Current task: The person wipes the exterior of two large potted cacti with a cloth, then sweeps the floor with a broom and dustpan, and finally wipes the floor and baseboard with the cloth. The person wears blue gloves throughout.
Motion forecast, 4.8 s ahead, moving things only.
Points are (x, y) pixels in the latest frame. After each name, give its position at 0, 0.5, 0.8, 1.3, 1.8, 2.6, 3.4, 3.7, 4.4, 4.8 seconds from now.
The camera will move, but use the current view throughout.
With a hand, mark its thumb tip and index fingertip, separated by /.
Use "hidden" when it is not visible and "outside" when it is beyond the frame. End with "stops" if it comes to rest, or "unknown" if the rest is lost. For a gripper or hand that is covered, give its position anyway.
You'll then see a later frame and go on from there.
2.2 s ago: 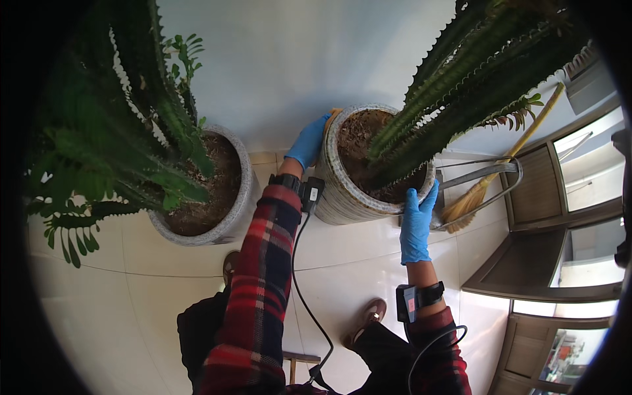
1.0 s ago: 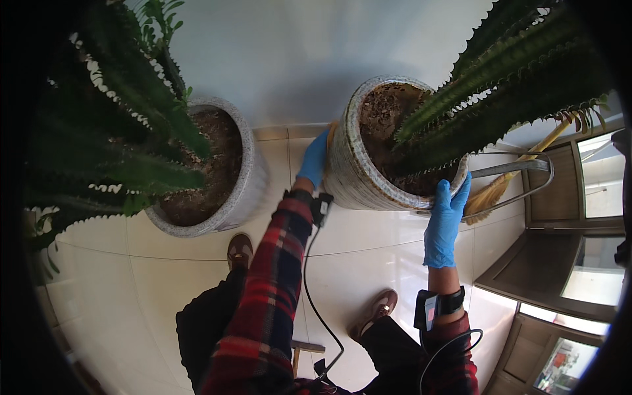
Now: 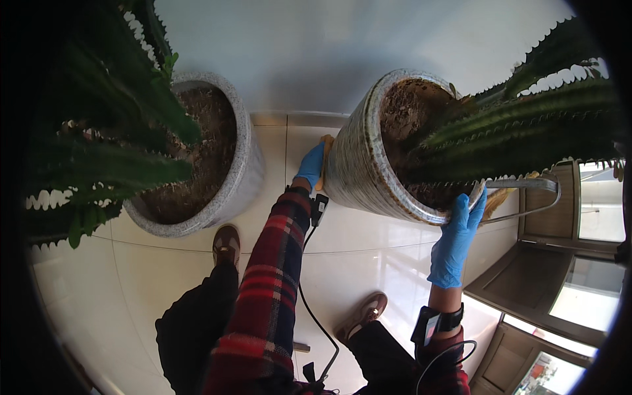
orange cleaning cloth: (325, 153) (339, 203) (323, 154) (358, 214) (401, 236) (442, 199) (416, 180) (390, 183) (452, 108) (399, 122)
left hand: (330, 140)/(340, 146) (317, 185)/(324, 176) (319, 140)/(321, 140) (335, 190)/(353, 182) (396, 218)/(405, 217) (414, 211)/(423, 187) (400, 200)/(405, 180) (396, 203)/(400, 181) (398, 224)/(400, 200) (392, 226)/(394, 204)
right hand: (463, 196)/(481, 185) (462, 194)/(481, 181) (465, 196)/(482, 186) (461, 192)/(477, 182) (429, 220)/(432, 207) (444, 202)/(447, 196) (418, 184)/(416, 172) (394, 183)/(388, 175) (462, 118)/(439, 95) (405, 129)/(381, 127)

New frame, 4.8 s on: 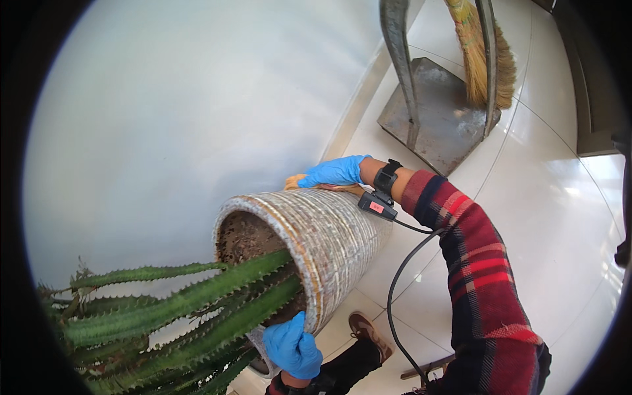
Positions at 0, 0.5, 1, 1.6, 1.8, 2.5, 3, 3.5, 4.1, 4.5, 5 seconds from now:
orange cleaning cloth: (296, 182) (362, 180) (377, 233) (223, 211) (221, 212) (322, 227) (295, 282) (257, 277) (241, 254) (255, 315) (264, 321)
left hand: (307, 331)/(298, 314) (293, 331)/(286, 310) (286, 321)/(279, 302) (302, 321)/(294, 304) (308, 319)/(301, 301) (312, 333)/(295, 327) (246, 375)/(238, 364) (247, 382)/(236, 375) (254, 388)/(243, 383) (259, 365)/(266, 361) (255, 334)/(240, 330)
right hand: (299, 188)/(301, 196) (361, 182)/(362, 184) (371, 240)/(386, 219) (227, 216)/(217, 200) (221, 222)/(213, 212) (326, 250)/(316, 214) (292, 294)/(302, 277) (241, 271)/(244, 258) (249, 264)/(248, 252) (252, 321)/(248, 307) (234, 301)/(221, 294)

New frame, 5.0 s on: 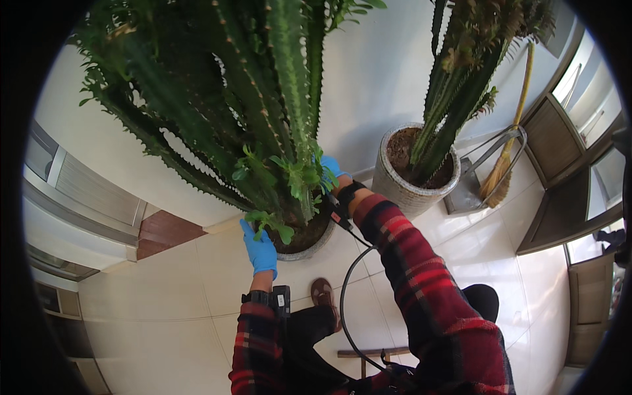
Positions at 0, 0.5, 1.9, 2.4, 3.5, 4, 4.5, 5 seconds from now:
orange cleaning cloth: (333, 207) (331, 218) (263, 255) (261, 194) (259, 222) (288, 248) (272, 199) (265, 231)
left hand: (261, 229)/(241, 217) (261, 224)/(239, 215) (246, 231)/(238, 226) (264, 196)/(258, 185) (248, 216)/(259, 214) (267, 244)/(273, 238) (264, 197)/(277, 197) (263, 237)/(262, 227)
right hand: (302, 178)/(296, 164) (331, 229)/(326, 212) (278, 247)/(283, 230) (288, 254)/(293, 247) (284, 252)/(286, 246) (288, 249)/(296, 245) stops

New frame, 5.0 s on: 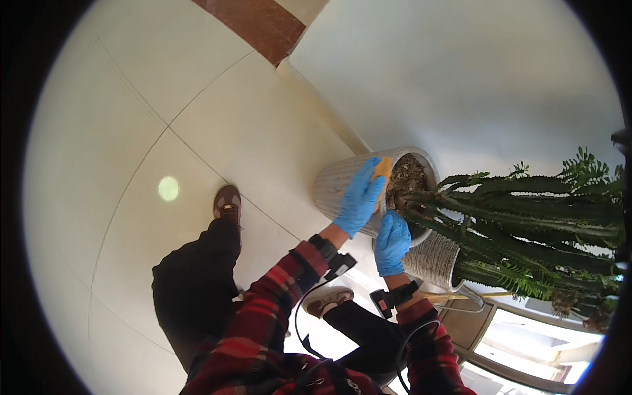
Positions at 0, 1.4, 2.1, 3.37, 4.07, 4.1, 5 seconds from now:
orange cleaning cloth: (382, 174) (380, 153) (359, 158) (316, 191) (343, 193) (336, 193) (358, 236)
left hand: (381, 178)/(375, 162) (381, 152)/(381, 153) (368, 152)/(364, 159) (318, 190)/(315, 189) (346, 198)/(338, 189) (341, 195)/(335, 188) (394, 239)/(399, 224)
right hand: (388, 217)/(388, 214) (389, 227)/(387, 220) (387, 226)/(385, 219) (389, 221)/(389, 211) (396, 220)/(387, 205) (397, 220)/(387, 204) (371, 237)/(365, 227)

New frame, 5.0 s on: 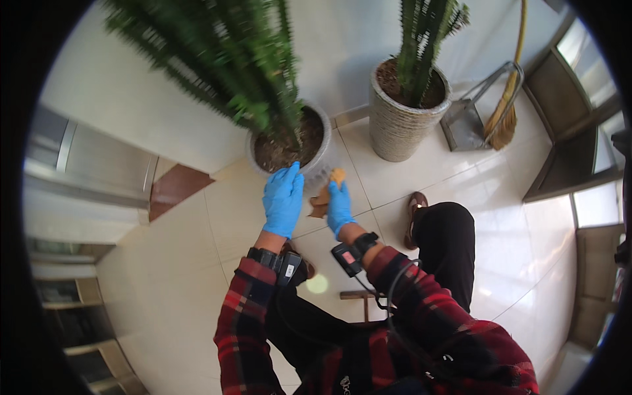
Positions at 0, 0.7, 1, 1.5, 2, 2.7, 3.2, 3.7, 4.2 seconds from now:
orange cleaning cloth: (329, 188) (339, 178) (332, 146) (336, 159) (325, 128) (305, 106) (315, 134) (292, 116) (314, 118)
left hand: (302, 177)/(297, 164) (307, 171)/(305, 156) (300, 168)/(301, 155) (301, 172)/(301, 157) (302, 172)/(301, 158) (309, 173)/(308, 159) (312, 177)/(311, 162) stops
right hand: (331, 179)/(331, 175) (337, 175)/(337, 178) (320, 156)/(334, 146) (334, 157)/(333, 158) (326, 129)/(319, 125) (313, 106)/(301, 105) (315, 132)/(314, 142) (296, 115)/(293, 123) (316, 115)/(308, 117)

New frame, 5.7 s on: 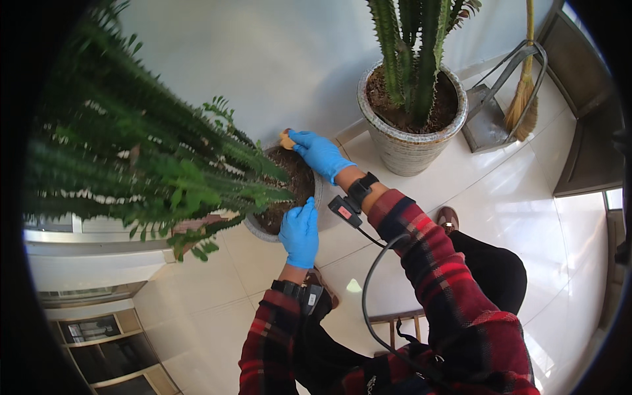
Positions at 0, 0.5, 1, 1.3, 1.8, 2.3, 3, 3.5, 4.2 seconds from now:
orange cleaning cloth: (287, 140) (320, 193) (288, 221) (267, 211) (255, 200) (249, 186) (310, 203) (314, 151) (352, 197)
left hand: (316, 211)/(312, 196) (283, 218)/(284, 207) (201, 263)/(202, 248) (193, 274)/(195, 258) (189, 282)/(190, 269) (187, 275)/(189, 262) (215, 246)/(217, 233) (251, 213)/(240, 214) (253, 220)/(240, 218)
right hand: (294, 146)/(290, 135) (317, 207)/(312, 186) (277, 233)/(282, 219) (253, 227)/(262, 214) (236, 174)/(245, 175) (249, 200)/(251, 195) (315, 217)/(306, 197) (319, 153)/(314, 144) (349, 193)/(351, 190)

